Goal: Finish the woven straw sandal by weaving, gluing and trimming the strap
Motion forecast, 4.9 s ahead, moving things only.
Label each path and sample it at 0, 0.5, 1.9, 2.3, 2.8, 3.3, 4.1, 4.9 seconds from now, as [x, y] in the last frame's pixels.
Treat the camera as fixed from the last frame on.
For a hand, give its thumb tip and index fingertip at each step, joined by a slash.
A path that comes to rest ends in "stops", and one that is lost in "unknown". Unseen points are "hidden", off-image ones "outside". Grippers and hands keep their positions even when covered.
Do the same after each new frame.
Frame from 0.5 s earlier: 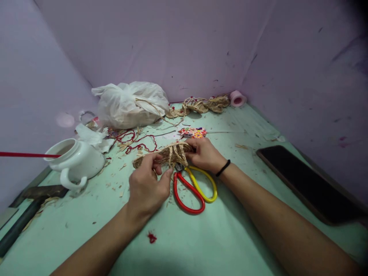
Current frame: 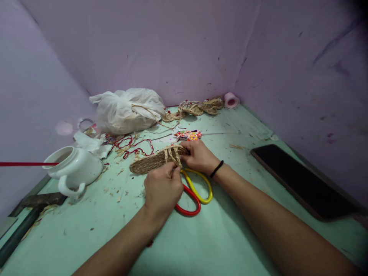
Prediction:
woven straw sandal: [159, 159] [159, 161] [143, 160] [148, 164] [149, 166] [149, 165] [161, 156] [166, 163]
left hand: [177, 168]/[178, 172] [165, 175]/[165, 174] [143, 163]/[141, 159] [149, 166]/[148, 163] [147, 169]/[142, 167] [149, 167]/[144, 166] [149, 166]/[151, 167] [156, 170]/[156, 171]
right hand: [181, 158]/[181, 159] [182, 158]/[182, 160] [182, 138]/[181, 138] [176, 146]/[174, 147] [177, 143]/[175, 138] [182, 141]/[178, 138] [176, 152]/[173, 152] [178, 163]/[173, 161]

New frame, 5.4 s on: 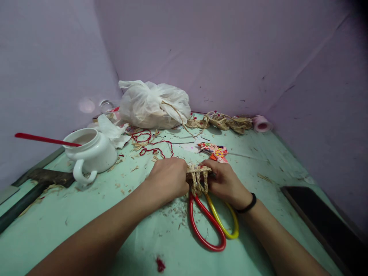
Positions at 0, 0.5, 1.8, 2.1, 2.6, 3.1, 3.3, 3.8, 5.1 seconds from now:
woven straw sandal: [192, 175] [194, 175] [164, 182] [163, 186] [171, 177] [177, 179] [191, 173] [189, 185] [183, 227]
scissors with red and yellow handles: [205, 207] [205, 207] [195, 206] [195, 203] [196, 204] [201, 208] stops
left hand: [184, 181]/[182, 182] [184, 184]/[185, 183] [171, 179]/[170, 176] [172, 182]/[170, 179] [176, 163]/[178, 164] [177, 165]/[183, 175] [187, 172]/[189, 169] [161, 155]/[161, 159] [169, 168]/[167, 172]
right hand: [203, 178]/[199, 179] [204, 177]/[200, 177] [196, 199]/[196, 189] [194, 199]/[196, 189] [198, 199]/[198, 188] [175, 220]/[178, 191] [202, 194]/[194, 193] [205, 197]/[204, 198] [193, 200]/[195, 196]

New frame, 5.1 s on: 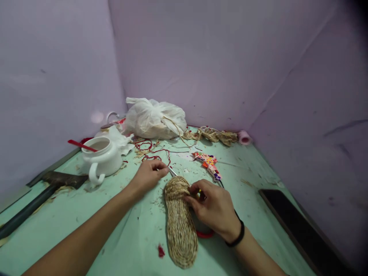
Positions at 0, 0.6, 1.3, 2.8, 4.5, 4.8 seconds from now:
woven straw sandal: [181, 221] [185, 219] [180, 217] [219, 166] [221, 166] [214, 168]
scissors with red and yellow handles: [195, 203] [195, 203] [195, 203] [195, 201] hidden [160, 209]
left hand: [170, 171]/[168, 175] [180, 192]/[182, 198] [177, 178]/[175, 177] [183, 196]/[186, 191] unknown
right hand: [189, 198]/[191, 195] [200, 190]/[196, 191] [189, 224]/[192, 223] [224, 168]/[224, 167] [225, 168]/[223, 171] [216, 176]/[210, 175]

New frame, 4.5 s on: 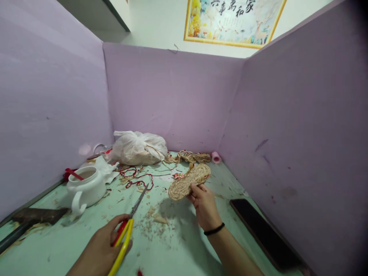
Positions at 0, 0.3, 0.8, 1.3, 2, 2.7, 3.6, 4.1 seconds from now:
woven straw sandal: [189, 181] [183, 183] [174, 193] [175, 193] [173, 195] [174, 194] [165, 218] [172, 210]
scissors with red and yellow handles: hidden [140, 227] [148, 215] [148, 217] [145, 218] [140, 224] [127, 221] [146, 223]
right hand: [191, 182]/[192, 185] [183, 188]/[182, 189] [166, 207]/[163, 202] [163, 213]/[159, 213] [165, 211]/[161, 212] [172, 202]/[171, 204] [177, 193]/[172, 189] [187, 192]/[181, 189]

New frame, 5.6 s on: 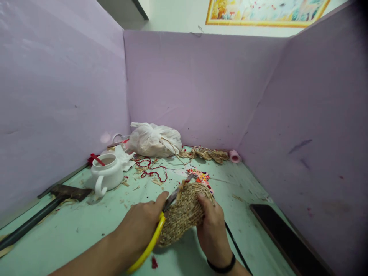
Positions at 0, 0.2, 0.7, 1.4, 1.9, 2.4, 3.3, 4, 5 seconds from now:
woven straw sandal: [183, 212] [180, 213] [179, 208] [176, 202] [183, 198] [177, 215] [163, 207] [161, 202] [161, 204]
scissors with red and yellow handles: [159, 219] [149, 209] [139, 183] [133, 185] stops
colorful patterned hot glue gun: [201, 177] [201, 177] [201, 177] [201, 177] [201, 177] [201, 177] [200, 178] [200, 193] [205, 193]
left hand: [159, 217]/[168, 197] [158, 201]/[159, 197] [139, 182]/[136, 179] [166, 208]/[165, 206] [178, 229]/[185, 217] [172, 202]/[170, 204] [158, 196]/[153, 197] [155, 192]/[150, 193] [156, 193]/[150, 194]

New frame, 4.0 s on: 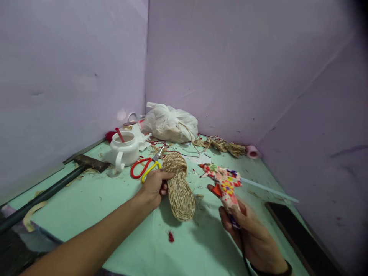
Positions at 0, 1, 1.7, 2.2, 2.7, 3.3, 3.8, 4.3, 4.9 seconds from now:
woven straw sandal: [179, 186] [179, 187] [179, 188] [181, 190] [186, 194] [187, 194] [186, 193] [184, 191] [184, 186]
colorful patterned hot glue gun: [224, 183] [231, 184] [231, 185] [235, 190] [218, 197] [219, 199] [218, 200] [217, 200] [235, 171]
left hand: [173, 175]/[168, 175] [175, 176]/[169, 176] [175, 176]/[169, 176] [178, 178]/[174, 176] [184, 182]/[177, 181] [185, 184]/[180, 185] [184, 183]/[179, 184] [183, 182]/[178, 182] [180, 178]/[173, 177]
right hand: [228, 203]/[220, 196] [241, 202]/[231, 204] [240, 205]/[227, 192] [234, 208]/[231, 221] [213, 211]/[209, 195] [211, 213]/[212, 195] [213, 215]/[213, 197] [211, 215]/[212, 198] [228, 178]/[230, 182]

